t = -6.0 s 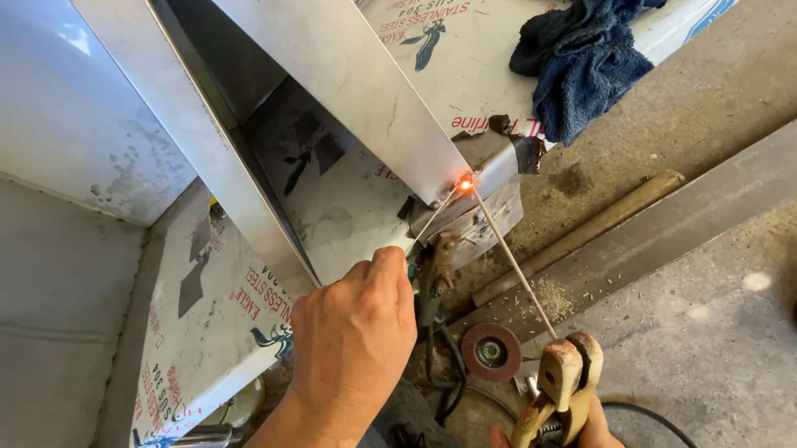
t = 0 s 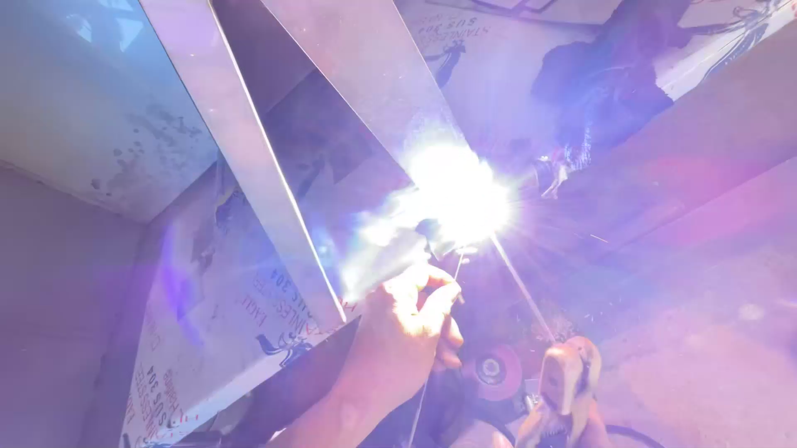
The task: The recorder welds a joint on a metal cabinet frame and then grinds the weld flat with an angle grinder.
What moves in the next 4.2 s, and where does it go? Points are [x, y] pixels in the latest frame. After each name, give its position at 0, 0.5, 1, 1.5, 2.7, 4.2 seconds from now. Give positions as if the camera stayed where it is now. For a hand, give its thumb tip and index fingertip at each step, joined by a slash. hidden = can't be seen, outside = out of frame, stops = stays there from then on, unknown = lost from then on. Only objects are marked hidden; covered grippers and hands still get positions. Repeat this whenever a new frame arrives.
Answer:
electrode holder with blue grip and welding rod: hidden [600, 413] [615, 420] [601, 424] [598, 425] [723, 315]
thin metal filler rod: [453, 276] [444, 276] [434, 292] [421, 290] [408, 306] hidden
dark blue rag: [604, 75] [604, 75] [604, 75] [604, 75] [604, 75] [608, 300]
left hand: [452, 289]/[458, 299] [441, 283]/[446, 291] [431, 289]/[429, 299] [412, 292]/[414, 297] [401, 288]/[402, 286] [629, 356]/[609, 307]

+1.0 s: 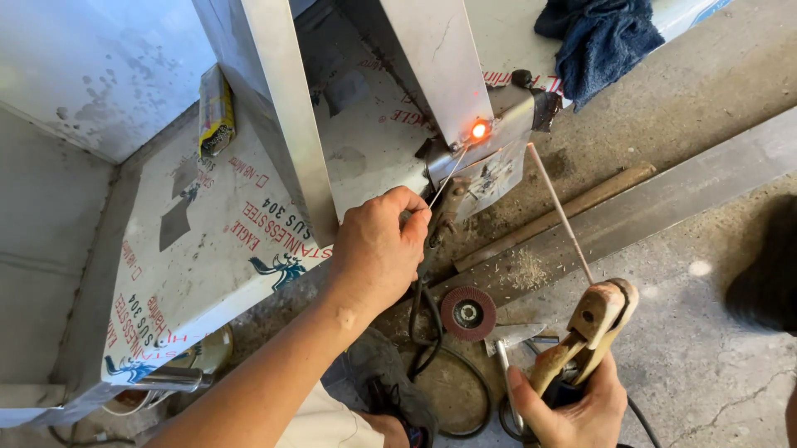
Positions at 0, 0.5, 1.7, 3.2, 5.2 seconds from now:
electrode holder with blue grip and welding rod: [585, 342] [573, 346] [571, 348] [675, 283] [675, 283]
thin metal filler rod: [436, 197] [424, 194] [412, 207] hidden [405, 387]
dark blue rag: [603, 40] [603, 40] [603, 40] [594, 218] [483, 116]
left hand: [428, 211]/[425, 223] [410, 212]/[411, 220] [400, 207]/[401, 207] [610, 248]/[595, 210] outside
right hand: [514, 377]/[555, 347] [508, 380]/[549, 339] [503, 380]/[546, 342] [567, 318]/[631, 196] [468, 155]/[477, 122]

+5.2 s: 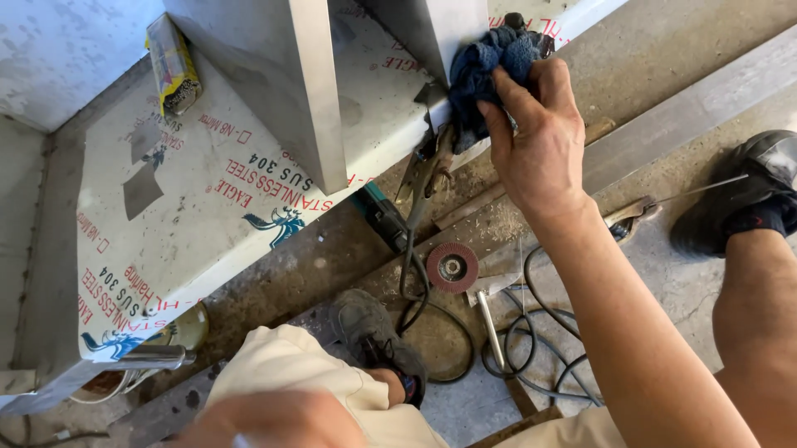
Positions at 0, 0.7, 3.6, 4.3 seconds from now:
dark blue rag: [492, 72] [491, 80] outside outside
left hand: outside/[246, 447] [283, 312]/[312, 319] [173, 210]/[234, 236] [224, 245]/[257, 308]
right hand: [486, 106]/[499, 72] [482, 105]/[498, 82] [765, 47]/[740, 39] [479, 347]/[495, 356]

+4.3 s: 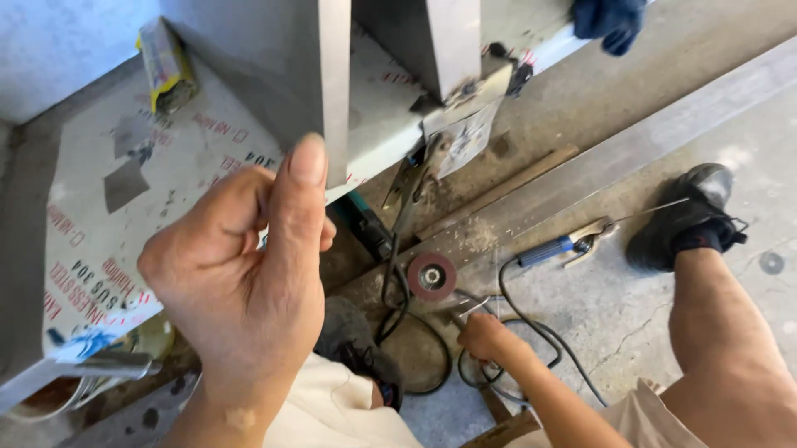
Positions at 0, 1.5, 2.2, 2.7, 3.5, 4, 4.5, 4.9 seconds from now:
metal chipping hammer: [474, 319] [573, 75] [555, 108] [583, 117] [471, 123] [519, 261] [544, 298] [491, 298]
left hand: [309, 151]/[319, 225] [352, 144]/[343, 220] unknown
right hand: [460, 333]/[475, 341] [521, 169]/[537, 120] [482, 181]/[506, 127] [514, 178]/[539, 134] [449, 179]/[468, 140] [502, 281]/[505, 285] [474, 322]/[479, 328] [514, 340]/[509, 302]

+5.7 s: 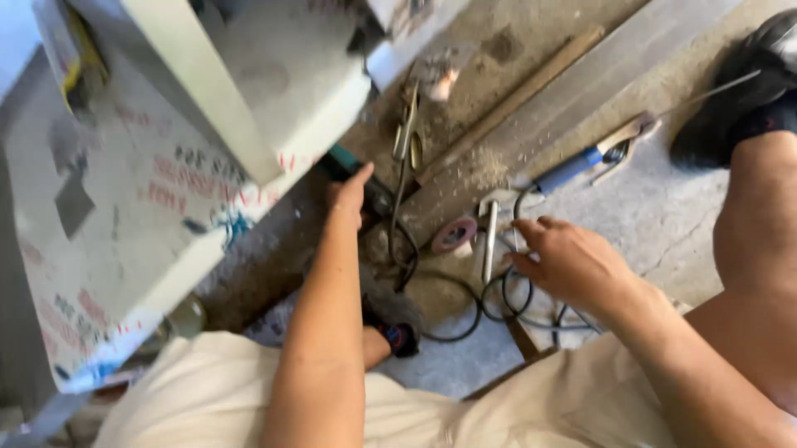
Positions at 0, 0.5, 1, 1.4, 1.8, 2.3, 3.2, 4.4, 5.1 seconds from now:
ground clamp gripping a small metal plate: [410, 127] [410, 127] [420, 111] [306, 169] hidden hidden [451, 137] stops
teal angle grinder: [352, 172] [352, 172] [352, 172] [352, 172] [352, 172] [433, 178] hidden hidden [629, 142]
left hand: [373, 162]/[354, 179] [375, 147]/[358, 155] [424, 127]/[404, 134] [288, 146]/[276, 156] [283, 215]/[269, 213] [342, 189]/[328, 183] [752, 396]/[740, 370] [739, 346]/[711, 337] [620, 152]/[594, 150]
right hand: [514, 258]/[517, 222] [483, 230]/[486, 219] [457, 216]/[458, 219] [446, 182]/[445, 186] [377, 194]/[404, 160] [435, 222]/[454, 211] outside outside/[788, 172] [556, 174]/[553, 156]

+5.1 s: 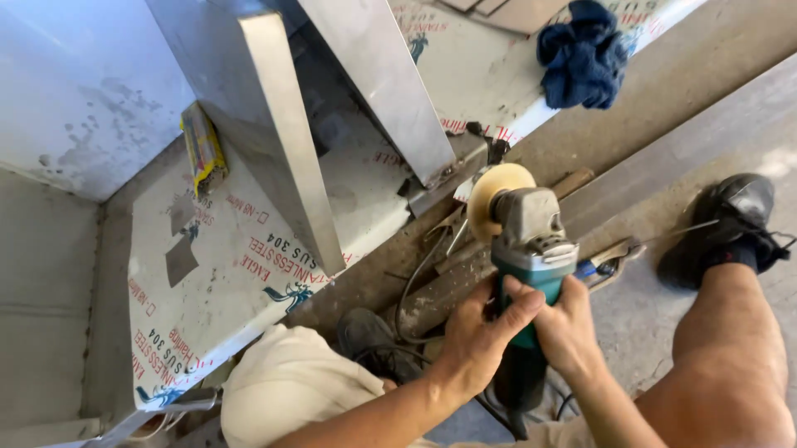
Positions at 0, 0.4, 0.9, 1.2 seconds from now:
teal angle grinder: [529, 286] [510, 268] [505, 261] [503, 263]
left hand: [525, 291]/[530, 277] [504, 263]/[511, 264] [497, 264]/[502, 260] [496, 265]/[502, 262]
right hand: [510, 286]/[514, 270] [509, 279]/[498, 281] [509, 275]/[491, 273] [504, 277]/[493, 274]

